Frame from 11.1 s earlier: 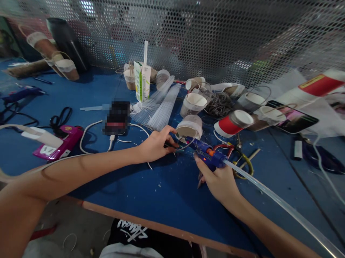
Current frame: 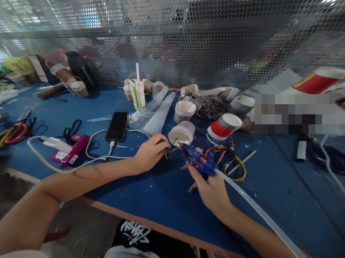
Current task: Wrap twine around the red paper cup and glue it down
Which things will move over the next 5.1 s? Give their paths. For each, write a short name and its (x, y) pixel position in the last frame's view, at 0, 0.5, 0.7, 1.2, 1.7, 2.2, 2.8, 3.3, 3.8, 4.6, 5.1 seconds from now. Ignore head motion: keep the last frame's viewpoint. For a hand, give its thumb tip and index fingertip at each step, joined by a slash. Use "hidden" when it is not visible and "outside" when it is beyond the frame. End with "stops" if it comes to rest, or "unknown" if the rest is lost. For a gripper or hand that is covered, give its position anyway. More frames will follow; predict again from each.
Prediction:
blue hot glue gun: (199, 160) (199, 160) (199, 160) (199, 160) (198, 160) (196, 160) (191, 159) (192, 161) (191, 159) (195, 156) (193, 156)
left hand: (166, 147)/(169, 149) (168, 147)/(167, 153) (168, 148)/(167, 153) (166, 147)/(164, 154) (160, 147)/(162, 155) (159, 146)/(162, 154) (160, 147)/(159, 155) (163, 145)/(163, 151) (162, 143)/(160, 150) (165, 149)/(161, 154) (167, 150)/(163, 153)
right hand: (186, 163)/(188, 169) (185, 161)/(186, 167) (185, 161)/(185, 167) (182, 161)/(186, 170) (181, 162)/(187, 174) (183, 164)/(183, 166) (179, 160)/(186, 167) (185, 161)/(187, 167) (184, 160)/(187, 167) (188, 158)/(192, 162) (185, 158)/(190, 163)

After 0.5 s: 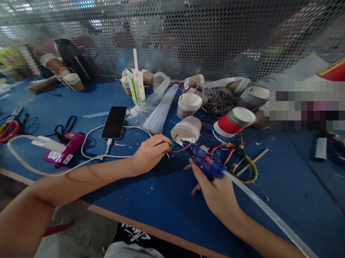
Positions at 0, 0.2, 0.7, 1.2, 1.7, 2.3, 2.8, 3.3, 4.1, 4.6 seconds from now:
blue hot glue gun: (205, 160) (205, 160) (205, 160) (204, 160) (201, 159) (196, 159) (197, 161) (196, 159) (200, 155) (199, 155)
brown lace-trimmed paper cup with twine handle: (187, 131) (186, 131) (185, 132) (182, 131) (181, 130) (181, 130) (181, 130) (180, 130) stops
left hand: (170, 145)/(169, 151) (170, 146)/(169, 152) (168, 145)/(166, 153) (161, 145)/(164, 154) (160, 144)/(163, 153) (161, 145)/(160, 154) (165, 143)/(164, 150) (163, 140)/(161, 149) (167, 147)/(162, 152) (169, 148)/(165, 151)
right hand: (190, 161)/(190, 168) (189, 162)/(189, 167) (186, 161)/(190, 170) (185, 162)/(190, 175) (187, 164)/(186, 165) (182, 159)/(190, 167) (189, 161)/(191, 167) (188, 160)/(191, 167) (193, 158)/(197, 162) (189, 158)/(195, 163)

